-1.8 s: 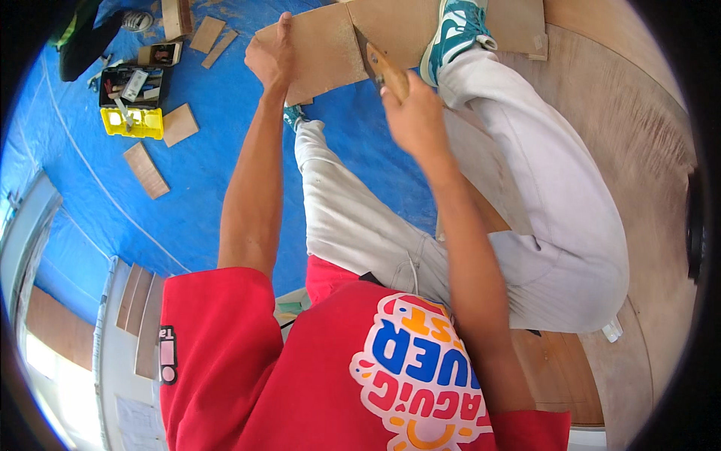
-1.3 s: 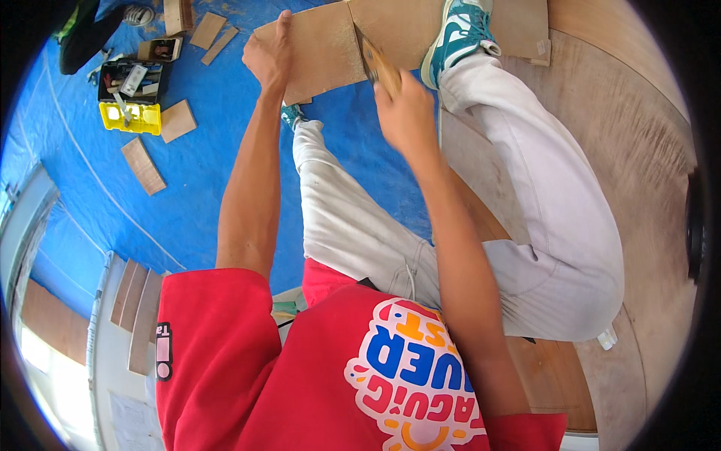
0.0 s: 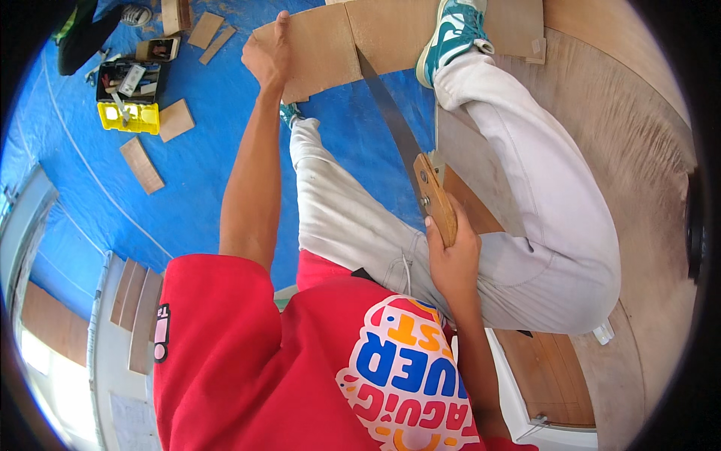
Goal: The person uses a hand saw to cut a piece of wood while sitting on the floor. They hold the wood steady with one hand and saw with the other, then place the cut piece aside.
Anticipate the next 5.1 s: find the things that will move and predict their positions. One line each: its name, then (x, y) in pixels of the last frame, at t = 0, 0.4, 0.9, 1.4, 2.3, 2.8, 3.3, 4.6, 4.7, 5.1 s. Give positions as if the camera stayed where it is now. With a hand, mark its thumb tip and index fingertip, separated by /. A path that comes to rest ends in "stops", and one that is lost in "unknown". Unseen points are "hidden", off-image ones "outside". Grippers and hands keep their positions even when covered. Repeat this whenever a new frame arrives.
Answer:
hand saw with wooden handle: (410, 152) (392, 124) (395, 124) (395, 129) (387, 99) (391, 107) (371, 140) (435, 161) (436, 145) (383, 172)
small square plywood piece: (314, 51) (314, 50) (314, 49) (314, 50) (314, 51) (314, 48) (292, 44) (253, 137) (250, 141) (270, 180)
left hand: (291, 14)/(273, 37) (290, 15)/(271, 37) (288, 14)/(269, 34) (292, 16)/(272, 36) (291, 15)/(271, 38) (291, 15)/(266, 37) (265, 14)/(254, 36) (227, 126)/(223, 129) (222, 135)/(223, 134) (273, 198)/(266, 204)
right hand: (425, 205)/(438, 178) (409, 172)/(420, 149) (408, 169)/(418, 144) (410, 169)/(419, 145) (391, 127)/(400, 106) (394, 138)/(403, 116) (381, 166)/(389, 149) (435, 147)/(436, 115) (441, 134)/(440, 100) (416, 167)/(408, 139)

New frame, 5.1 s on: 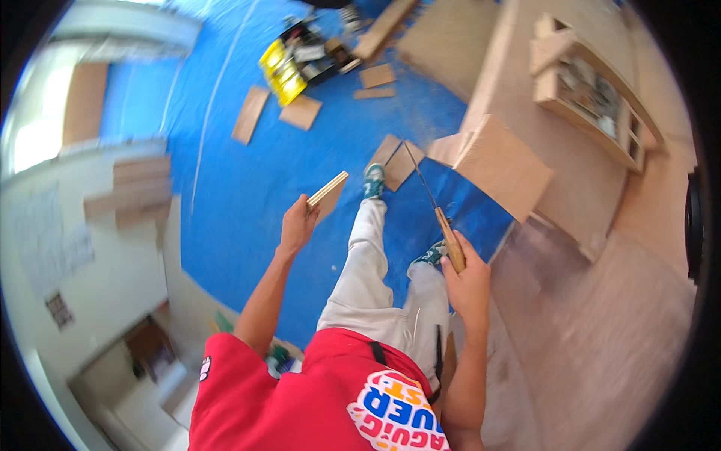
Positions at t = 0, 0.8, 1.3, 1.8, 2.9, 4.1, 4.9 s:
hand saw with wooden handle: (433, 205) (431, 275) (364, 162) (399, 171) (393, 163) stops
small square plywood piece: (328, 196) (276, 274) (252, 226) (291, 163) (308, 139) hidden hidden
long plywood board: (250, 114) (250, 114) (250, 114) (250, 114) (250, 114) (283, 150) (287, 157)
left hand: (317, 210)/(308, 210) (268, 278)/(262, 277) (234, 220)/(236, 222) (279, 152)/(283, 155) (265, 125)/(248, 115) (281, 179)/(264, 157) (281, 181)/(268, 166)
right hand: (447, 258)/(457, 233) (426, 297)/(433, 278) (358, 216)/(361, 193) (386, 219)/(391, 201) (315, 146)/(317, 139) (308, 145)/(309, 141) (310, 144)/(307, 134)

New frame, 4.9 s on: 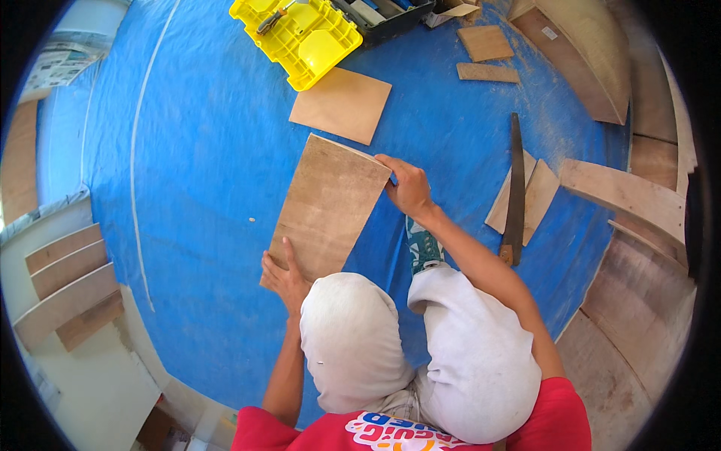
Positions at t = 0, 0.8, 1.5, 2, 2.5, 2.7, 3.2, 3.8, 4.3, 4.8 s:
long plywood board: (327, 212) (328, 212) (326, 230) (325, 232) (326, 231) (328, 227) (331, 209) (373, 174) (381, 167) (383, 167)
narrow plywood strip: (504, 194) (504, 194) (504, 194) (504, 194) (504, 194) (504, 194) (504, 194) (504, 194) (529, 192) (405, 171)
left hand: (318, 265)/(283, 239) (318, 263)/(284, 238) (337, 274)/(282, 231) (339, 279)/(282, 237) (334, 277)/(280, 236) (334, 278)/(280, 237) (328, 274)/(288, 214) (362, 212)/(342, 180) (373, 211)/(353, 179) (377, 216)/(373, 188)
right hand: (383, 177)/(379, 155) (383, 178)/(381, 147) (454, 199)/(458, 167) (360, 162)/(367, 138) (356, 165)/(364, 147) (355, 179)/(362, 151) (407, 172)/(416, 139) (481, 213)/(507, 212) (507, 226)/(529, 213) (414, 221)/(408, 196)

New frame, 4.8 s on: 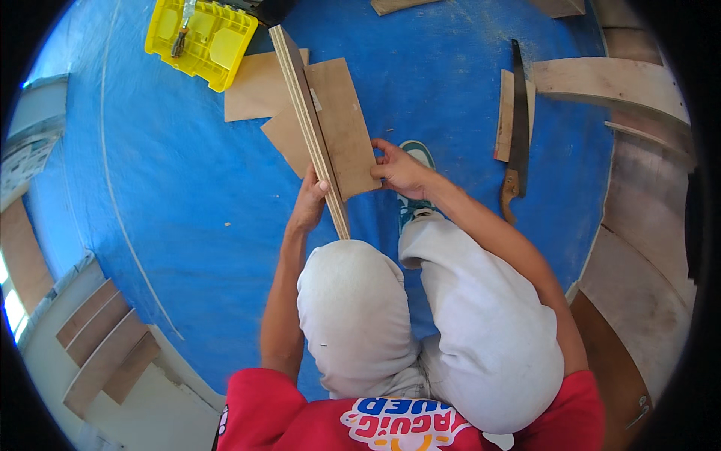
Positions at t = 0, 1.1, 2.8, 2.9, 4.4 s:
small square plywood piece: (287, 138) (287, 138) (287, 138) (287, 138) (302, 137)
long plywood board: (308, 130) (329, 127) (306, 215) (299, 218) (271, 210)
narrow plywood strip: (345, 126) (368, 127) (332, 131) (332, 132) (406, 112)
left hand: (325, 181)/(325, 154) (359, 177)/(300, 146) (268, 221)/(275, 241) (263, 223)/(273, 242) (240, 233)/(257, 253)
right hand: (372, 174)/(362, 150) (359, 169)/(352, 151) (346, 152)/(338, 133) (343, 151)/(333, 134) (299, 139)/(285, 129)

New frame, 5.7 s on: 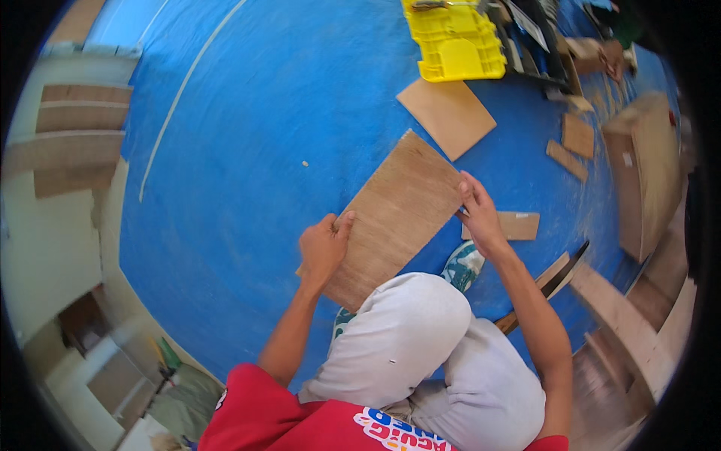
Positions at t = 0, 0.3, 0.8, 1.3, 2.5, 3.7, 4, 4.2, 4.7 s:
small square plywood piece: hidden (401, 138) hidden hidden (431, 167) stops
long plywood board: (383, 216) (389, 219) (398, 221) (408, 212) (407, 209) (393, 204) (392, 203) (394, 204) (396, 208)
left hand: (351, 215)/(335, 234) (374, 210)/(360, 193) (414, 156)/(400, 130) (405, 137)/(392, 131) (390, 126)/(379, 125) (395, 125)/(383, 125) stops
right hand: (468, 183)/(461, 175) (471, 176)/(462, 174) (461, 183)/(454, 178) (444, 178)/(444, 178) (442, 182)/(443, 172) (464, 211)/(467, 202) (460, 213)/(464, 203) stops

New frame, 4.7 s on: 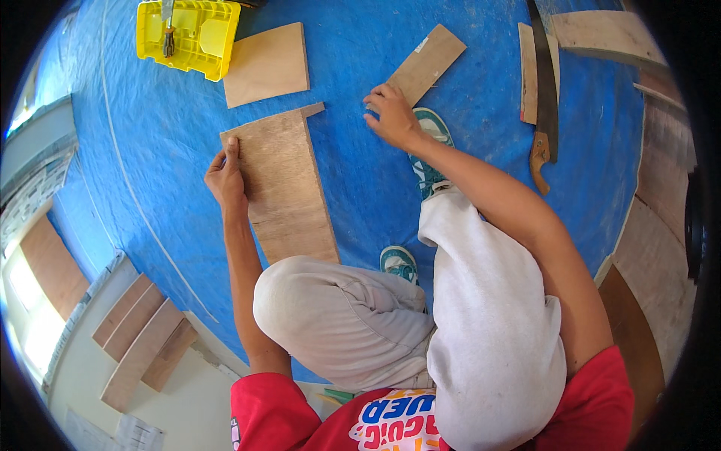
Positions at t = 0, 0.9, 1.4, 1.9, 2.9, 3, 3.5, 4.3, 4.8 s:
long plywood board: (284, 188) (289, 190) (288, 188) (289, 200) (259, 211) stops
wide light plywood panel: (266, 65) (266, 65) (268, 73) (357, 52) (473, 87) (471, 87) (418, 56) hidden hidden
left hand: (233, 138)/(237, 145) (238, 138)/(242, 146) (244, 144)/(251, 147) (243, 187)/(251, 182) (398, 22)/(363, 7) (399, 27)/(366, 14) (337, 12)/(295, 6) unknown
right hand: (366, 115)/(364, 100) (325, 101)/(309, 77) (304, 74)/(297, 29) (432, 63)/(424, 54) (544, 147)/(554, 140) (543, 144)/(562, 123) (517, 170)/(556, 174) (618, 374)/(628, 348) unknown

